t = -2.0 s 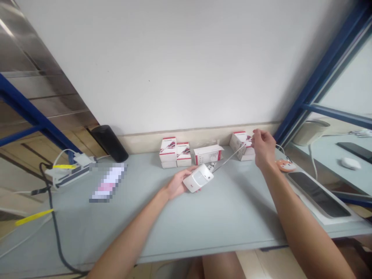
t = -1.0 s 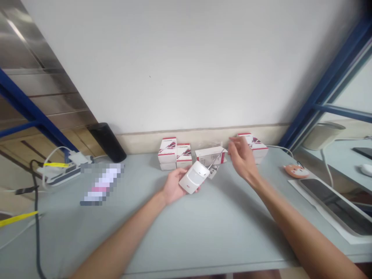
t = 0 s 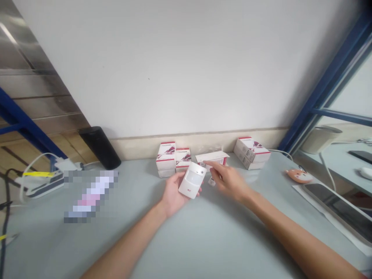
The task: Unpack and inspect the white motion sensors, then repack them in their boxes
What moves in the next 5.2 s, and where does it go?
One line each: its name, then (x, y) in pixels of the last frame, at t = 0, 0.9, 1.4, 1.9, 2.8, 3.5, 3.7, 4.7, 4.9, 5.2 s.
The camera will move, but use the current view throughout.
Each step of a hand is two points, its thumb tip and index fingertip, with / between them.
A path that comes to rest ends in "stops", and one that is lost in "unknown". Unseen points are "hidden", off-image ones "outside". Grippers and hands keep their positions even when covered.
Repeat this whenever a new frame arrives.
white motion sensor: (192, 181) (194, 178) (195, 178) (195, 178) (199, 184) (204, 182) (202, 182) (200, 180) stops
clear plastic bag: hidden hidden hidden (212, 144) (217, 156) (220, 154) (216, 157) (203, 154) (203, 156) (196, 156)
left hand: (187, 173)/(197, 172) (187, 176)/(197, 170) (189, 175)/(197, 171) (189, 176)/(195, 169) (191, 177)/(204, 175) (195, 174)/(198, 164) (195, 174)/(197, 162) (195, 178)/(194, 172) (196, 179)/(196, 172) (192, 180)/(192, 170)
right hand: (213, 170)/(204, 164) (211, 172)/(204, 162) (219, 146)/(216, 144) (229, 137)/(227, 136) (232, 150)/(232, 150) (235, 151)/(237, 150) (234, 151)/(236, 150) (206, 168)/(202, 163) (203, 174)/(202, 172) (200, 182)/(199, 172)

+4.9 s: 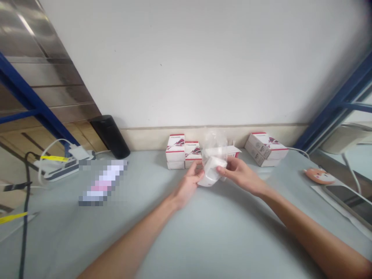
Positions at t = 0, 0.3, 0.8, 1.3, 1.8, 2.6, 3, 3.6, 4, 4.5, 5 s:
white motion sensor: (212, 171) (212, 171) (210, 171) (211, 174) (206, 171) (199, 167) (204, 164) (216, 169) (213, 166) (213, 167) (208, 163)
clear plastic bag: (214, 149) (207, 149) (209, 158) (211, 168) (207, 172) (201, 169) (208, 164) (218, 169) (214, 166) (213, 167) (208, 163)
left hand: (207, 172)/(207, 165) (202, 173)/(203, 163) (214, 180)/(209, 160) (216, 188)/(212, 168) (216, 174)/(208, 167) (200, 159)/(196, 154) (202, 161)/(196, 152) (214, 182)/(213, 161) (212, 179)/(209, 160) (211, 171)/(208, 163) (193, 156)/(207, 160)
right hand: (215, 168)/(213, 165) (211, 175)/(210, 165) (210, 186)/(211, 173) (212, 184)/(215, 178) (211, 190)/(209, 176) (214, 177)/(209, 174) (222, 158)/(221, 162) (232, 155)/(229, 155) (230, 156)/(225, 156) (229, 160)/(224, 159) (228, 157)/(222, 152)

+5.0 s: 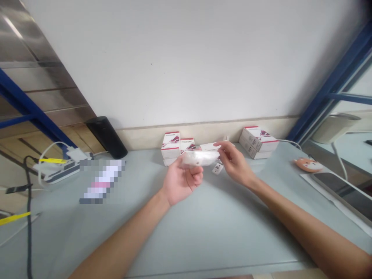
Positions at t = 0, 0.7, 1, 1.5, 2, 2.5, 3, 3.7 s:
white motion sensor: (201, 158) (197, 170) (209, 144) (258, 118) (225, 142) (223, 145) (203, 156) hidden
clear plastic bag: (201, 158) (196, 164) (208, 139) (260, 115) (227, 135) (225, 139) (203, 151) hidden
red and white sensor box: (213, 147) (213, 147) (213, 147) (209, 141) (208, 176) (206, 169) (208, 183) (205, 177)
left hand: (186, 152)/(200, 155) (196, 157)/(193, 176) (196, 129)/(204, 144) (214, 150)/(212, 134) (202, 185)/(200, 159) (201, 183)/(198, 154) (212, 189)/(187, 151) (208, 188)/(197, 158)
right hand: (220, 151)/(214, 147) (200, 190)/(191, 159) (211, 162)/(208, 139) (250, 128)/(264, 116) (221, 163)/(235, 146) (217, 166)/(231, 149) (215, 176)/(211, 161) (215, 172)/(208, 173)

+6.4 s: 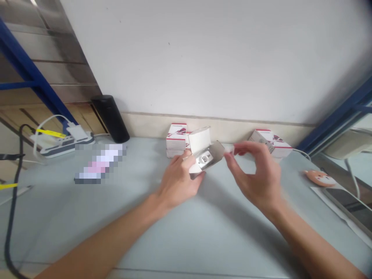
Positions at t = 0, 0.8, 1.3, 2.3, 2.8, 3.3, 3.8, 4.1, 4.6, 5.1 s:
red and white sensor box: (203, 159) (208, 168) (212, 173) (214, 176) (200, 158) (199, 137) (192, 133) (199, 130) stops
red and white sensor box: (262, 137) (262, 137) (262, 137) (262, 137) (262, 137) (262, 137) (262, 137) (262, 137) (266, 140) (246, 128)
left hand: (200, 172)/(200, 166) (207, 176)/(189, 153) (205, 180)/(212, 157) (208, 182)/(211, 157) (201, 165)/(183, 147) (178, 146)/(168, 131) (176, 147)/(168, 133) (177, 147)/(168, 132) (177, 150)/(171, 131) (202, 166)/(202, 153)
right hand: (228, 154)/(230, 145) (217, 165)/(218, 144) (219, 167)/(229, 139) (221, 162)/(219, 164) (204, 183)/(207, 145) (206, 157)/(211, 138) (202, 150)/(195, 135) (262, 139)/(274, 130) (263, 144)/(275, 137) (249, 134)/(245, 132)

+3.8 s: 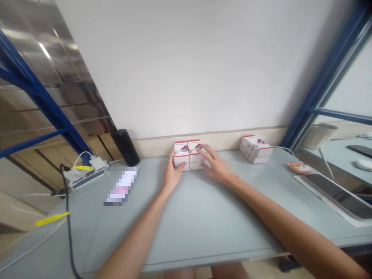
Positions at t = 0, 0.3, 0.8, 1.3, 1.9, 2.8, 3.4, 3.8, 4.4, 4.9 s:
red and white sensor box: (249, 144) (249, 144) (252, 144) (232, 140) (205, 167) stops
left hand: (184, 162)/(175, 151) (184, 162)/(175, 151) (185, 164)/(179, 151) (207, 174)/(206, 164) (205, 170)/(198, 161) (206, 168)/(198, 162) (205, 168)/(198, 162) (206, 168)/(199, 162) (206, 167)/(200, 163) (206, 168)/(197, 162)
right hand: (205, 161)/(197, 150) (250, 144)/(257, 135) (251, 148)/(260, 140) (237, 143)/(235, 141) (216, 165)/(206, 166) (214, 165)/(205, 167) (214, 165)/(205, 168) stops

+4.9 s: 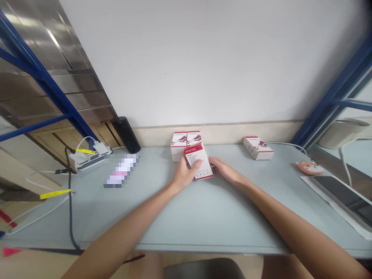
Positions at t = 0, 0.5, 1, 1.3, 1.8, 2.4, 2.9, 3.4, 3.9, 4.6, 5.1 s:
red and white sensor box: (199, 161) (201, 162) (213, 166) (214, 177) (198, 161) (197, 161) (199, 163) (200, 161) (196, 159) stops
small white mounting bracket: hidden hidden hidden hidden (201, 164) (202, 159) (223, 159) hidden hidden (221, 160) (221, 160)
left hand: (200, 160)/(192, 154) (206, 168)/(197, 153) (209, 179)/(205, 158) (209, 183)/(217, 178) (201, 166)/(200, 161) (197, 165)/(197, 156) (201, 171)/(196, 162) (200, 168)/(198, 157) (195, 166)/(196, 154) (194, 166)/(192, 151) (195, 167)/(194, 154)
right hand: (206, 160)/(198, 159) (211, 156)/(206, 150) (225, 144)/(221, 158) (211, 150)/(208, 157) (211, 161)/(209, 160) (208, 159)/(211, 158) (228, 155)/(225, 156) (213, 167)/(204, 166) (210, 160)/(205, 160) (219, 149)/(217, 150) (228, 157)/(225, 157)

